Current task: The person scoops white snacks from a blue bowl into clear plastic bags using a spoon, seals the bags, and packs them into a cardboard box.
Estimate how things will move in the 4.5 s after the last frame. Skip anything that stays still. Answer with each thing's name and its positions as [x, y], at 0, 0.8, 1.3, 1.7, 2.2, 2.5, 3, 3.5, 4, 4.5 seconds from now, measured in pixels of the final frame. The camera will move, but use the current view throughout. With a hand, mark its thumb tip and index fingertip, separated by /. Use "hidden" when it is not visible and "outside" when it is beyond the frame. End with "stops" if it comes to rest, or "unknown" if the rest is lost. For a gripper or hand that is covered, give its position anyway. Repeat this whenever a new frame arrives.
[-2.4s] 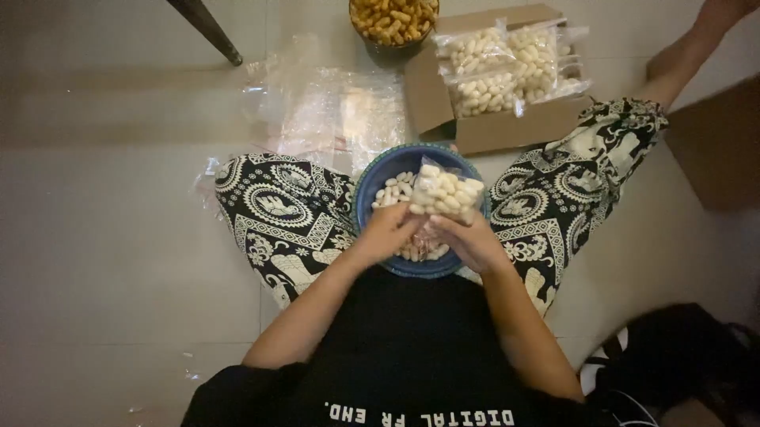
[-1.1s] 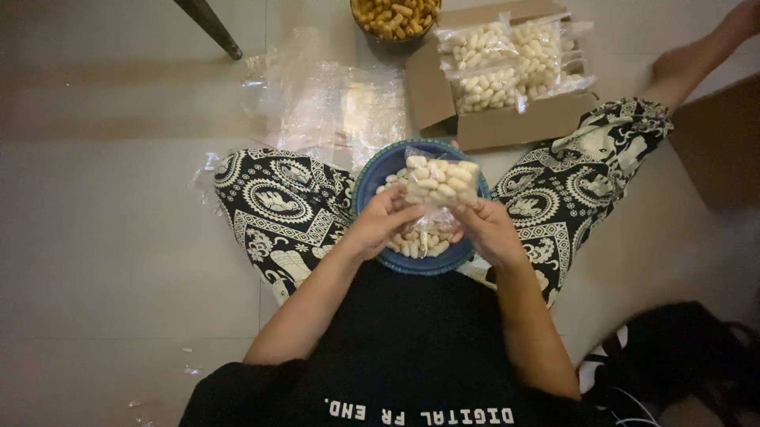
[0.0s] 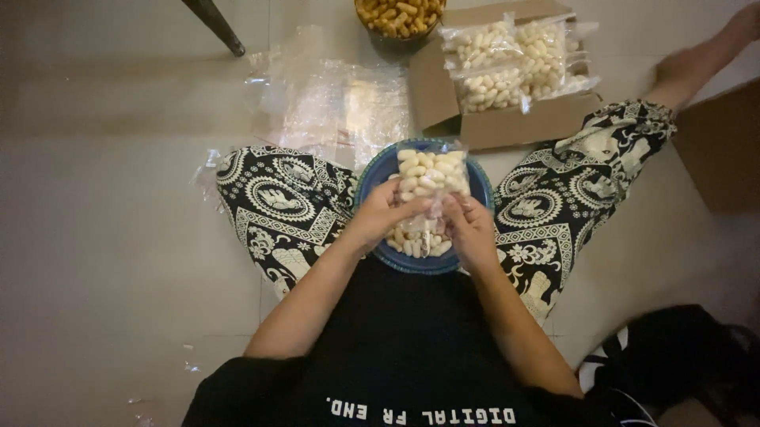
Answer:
clear plastic bag of white snacks: [430, 187] [429, 191] [425, 185] [428, 191] [428, 199] [424, 189] [402, 177] [433, 206] [446, 195] [466, 183]
left hand: [429, 204]/[426, 184] [427, 207]/[421, 215] [417, 197]/[414, 187] [425, 203]/[419, 186] [428, 202]/[428, 204] [414, 195]/[406, 192] [376, 170]/[376, 171] [422, 201]/[407, 202] [422, 253]/[424, 223] [398, 220]/[392, 228]
right hand: [450, 193]/[444, 201] [446, 202]/[443, 182] [438, 203]/[460, 211] [436, 207]/[457, 201] [457, 203]/[467, 217] [443, 213]/[453, 222] [439, 235]/[457, 241] [423, 200]/[417, 196] [445, 184]/[430, 187] [481, 174]/[471, 169]

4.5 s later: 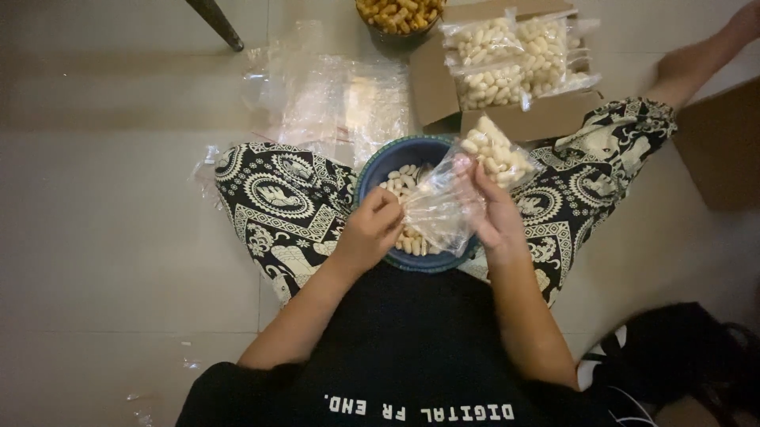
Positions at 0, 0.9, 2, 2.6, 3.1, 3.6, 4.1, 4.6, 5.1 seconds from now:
clear plastic bag of white snacks: [469, 180] [469, 178] [478, 180] [433, 209] [432, 194] [431, 181] [439, 185] [437, 191] [458, 202]
left hand: [400, 217]/[394, 225] [401, 205]/[389, 195] [373, 180]/[375, 182] [408, 171]/[406, 133] [401, 189]/[405, 181] [415, 194]/[411, 199] [410, 196]/[394, 211] [402, 194]/[396, 207] [403, 189]/[405, 206]
right hand: [484, 172]/[474, 166] [498, 172]/[482, 163] [496, 162]/[481, 164] [447, 179]/[472, 132] [450, 205]/[451, 163] [459, 195]/[465, 177] [487, 168]/[491, 162] [477, 197]/[475, 203] [558, 182]/[542, 174]

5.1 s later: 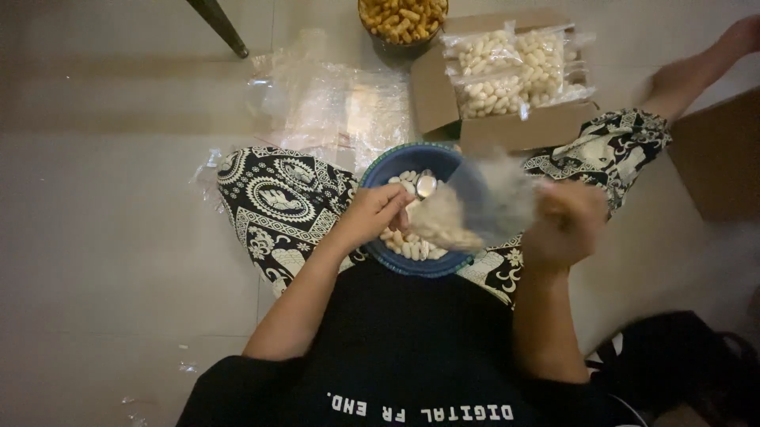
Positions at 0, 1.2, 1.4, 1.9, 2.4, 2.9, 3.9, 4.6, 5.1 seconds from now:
clear plastic bag of white snacks: [461, 208] [455, 212] [446, 179] [444, 176] [442, 173] [445, 191] [445, 204] [444, 194] [428, 189]
left hand: [406, 194]/[407, 211] [416, 216]/[421, 203] [414, 201]/[412, 193] [415, 188]/[417, 184] [420, 175]/[420, 198] [412, 205]/[419, 209] [399, 219]/[426, 207] [419, 201]/[423, 194] [408, 198]/[406, 196]
right hand: [560, 189]/[543, 181] [503, 162]/[509, 166] [580, 156]/[555, 136] [465, 184]/[453, 182] [478, 182]/[452, 194] [449, 211]/[449, 189] [448, 242]/[440, 211] [449, 209]/[491, 155] [472, 164]/[486, 165]

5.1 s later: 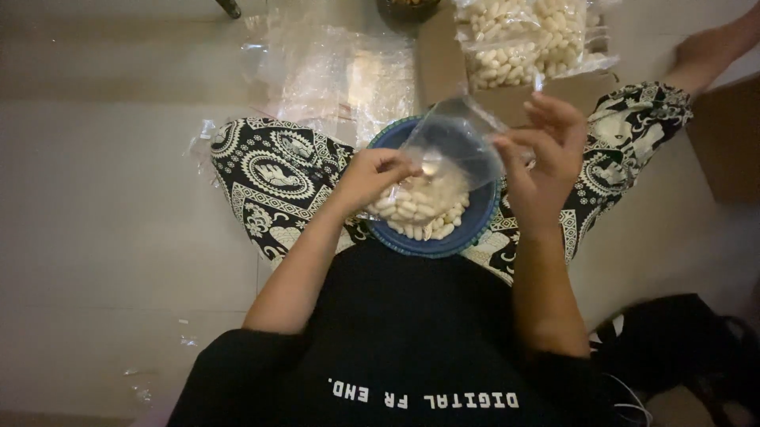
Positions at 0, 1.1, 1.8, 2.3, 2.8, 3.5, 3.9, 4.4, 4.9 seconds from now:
clear plastic bag of white snacks: [437, 164] [421, 154] [415, 147] [416, 145] [417, 162] [407, 165] [411, 168] [414, 182] [411, 172]
metal spoon: hidden [465, 166] [457, 164] [533, 171] [557, 174] [467, 176] [509, 176] [456, 199] [494, 169]
left hand: [415, 173]/[413, 171] [406, 150]/[404, 141] [396, 150]/[380, 138] [378, 155]/[376, 152] [391, 172]/[395, 173] [413, 185]/[412, 191] [414, 188]/[404, 190] [437, 205]/[409, 207] [418, 194]/[396, 197]
right hand: [487, 138]/[502, 139] [495, 165]/[494, 168] [500, 159]/[484, 161] [619, 162]/[598, 162] [642, 160]/[627, 160] [526, 172]/[506, 171] [592, 184]/[563, 180] [505, 218]/[487, 209] [544, 161]/[525, 162]

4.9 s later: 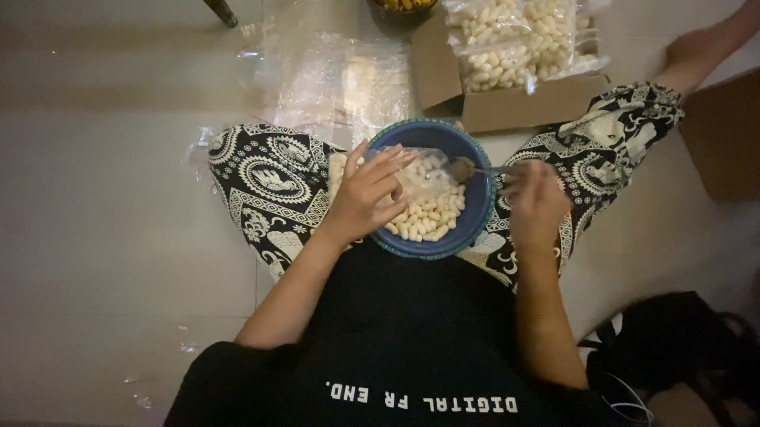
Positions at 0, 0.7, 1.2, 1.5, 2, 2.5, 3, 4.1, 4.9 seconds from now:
clear plastic bag of white snacks: [406, 176] [409, 185] [403, 179] [402, 174] [402, 172] [410, 174] [423, 175] [411, 175] [389, 167]
metal spoon: [487, 171] [457, 168] [479, 166] [524, 167] [491, 168] [449, 182] [467, 184] [454, 163] [449, 168]
left hand: [413, 197]/[391, 200] [426, 217]/[403, 212] [418, 200]/[398, 204] [419, 192]/[400, 197] [425, 188]/[408, 194] [435, 227]/[413, 190] [434, 211]/[410, 192] [403, 199]/[396, 193] [388, 186]/[378, 178]
right hand: [536, 164]/[518, 165] [484, 164]/[467, 165] [540, 171]/[523, 169] [597, 170]/[575, 174] [561, 167]/[540, 163] [494, 177]/[466, 186] [525, 185]/[491, 183] [480, 167]/[468, 160] [504, 170]/[489, 167]

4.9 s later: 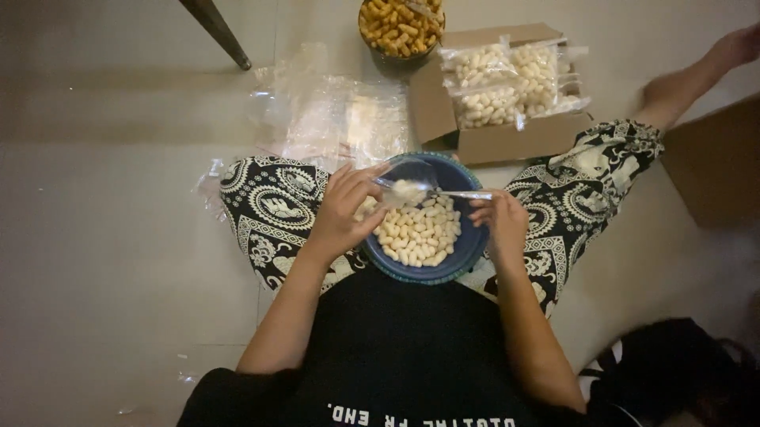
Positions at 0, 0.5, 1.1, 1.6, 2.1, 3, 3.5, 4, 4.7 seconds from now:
clear plastic bag of white snacks: [389, 192] [402, 198] [368, 192] [394, 191] [453, 181] [447, 169] [443, 174] [439, 181] [448, 207]
metal spoon: [445, 193] [522, 186] [514, 179] [443, 219] hidden hidden hidden hidden hidden
left hand: [388, 209]/[379, 203] [401, 216]/[395, 211] [367, 183]/[360, 180] [344, 140]/[350, 130] [422, 225]/[437, 166] [426, 180]/[434, 178] [422, 177]/[429, 177] [422, 182]/[433, 170] [417, 242]/[426, 215]
right hand: [497, 194]/[483, 192] [609, 178]/[591, 173] [601, 192]/[579, 183] [457, 218]/[476, 202] [476, 167]/[469, 170] [444, 188]/[457, 181] [446, 189]/[455, 185] [446, 193]/[451, 192] [523, 161]/[524, 178]

